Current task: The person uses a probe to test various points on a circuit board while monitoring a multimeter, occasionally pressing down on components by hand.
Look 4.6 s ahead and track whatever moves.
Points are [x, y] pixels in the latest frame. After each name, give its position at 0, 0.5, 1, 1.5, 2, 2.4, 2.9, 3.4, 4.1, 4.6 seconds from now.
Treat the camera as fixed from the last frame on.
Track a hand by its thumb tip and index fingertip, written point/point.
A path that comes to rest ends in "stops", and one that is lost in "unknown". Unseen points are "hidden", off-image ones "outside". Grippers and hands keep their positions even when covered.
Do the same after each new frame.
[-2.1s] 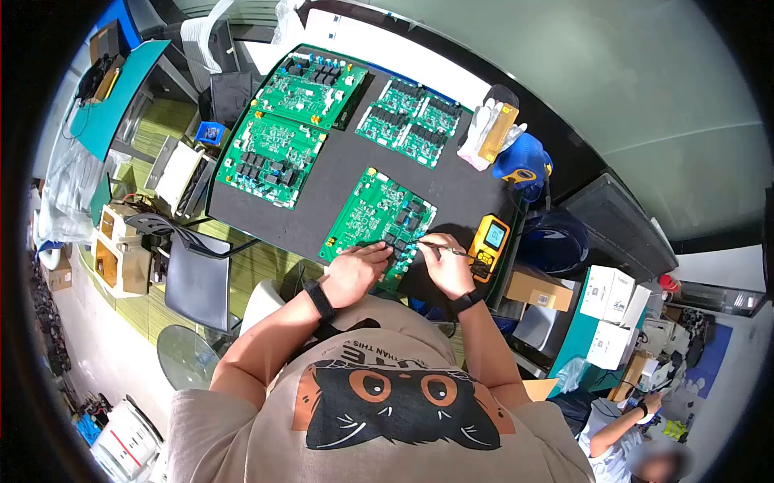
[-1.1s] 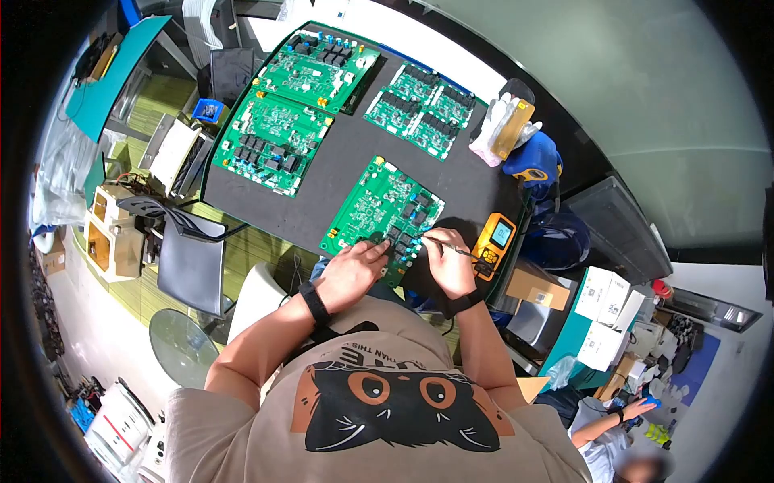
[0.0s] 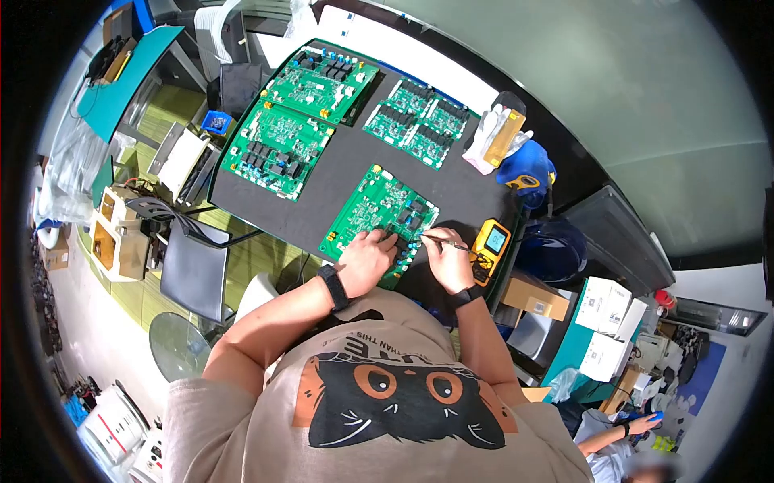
thin black probe tool: [446, 242] [446, 240] [444, 241] [444, 242] [446, 235] [446, 230] [445, 231] [442, 235] [444, 231] [452, 226]

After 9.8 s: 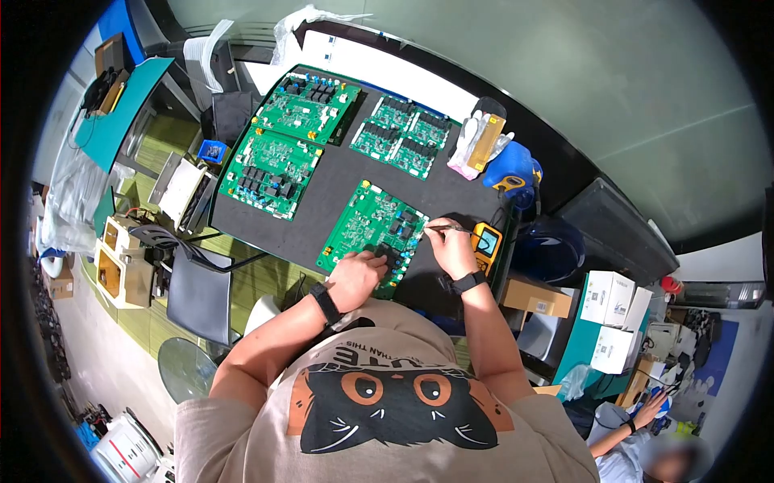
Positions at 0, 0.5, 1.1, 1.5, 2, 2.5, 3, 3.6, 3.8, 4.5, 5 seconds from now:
thin black probe tool: [447, 228] [446, 230] [446, 235] [445, 232] [450, 235] [448, 236] [437, 234] [393, 256] [391, 258] stops
left hand: [372, 283]/[383, 270] [373, 282]/[382, 270] [374, 284]/[382, 275] [376, 280]/[384, 270] [376, 279]/[386, 268] [374, 284]/[383, 270] [321, 273]/[328, 253] [312, 265]/[319, 239] stops
right hand: [428, 230]/[430, 228] [426, 232]/[429, 230] [426, 236]/[428, 234] [426, 233]/[428, 231] [429, 233]/[430, 231] [430, 234]/[431, 232] [418, 232]/[421, 228] [374, 257]/[377, 254] stops

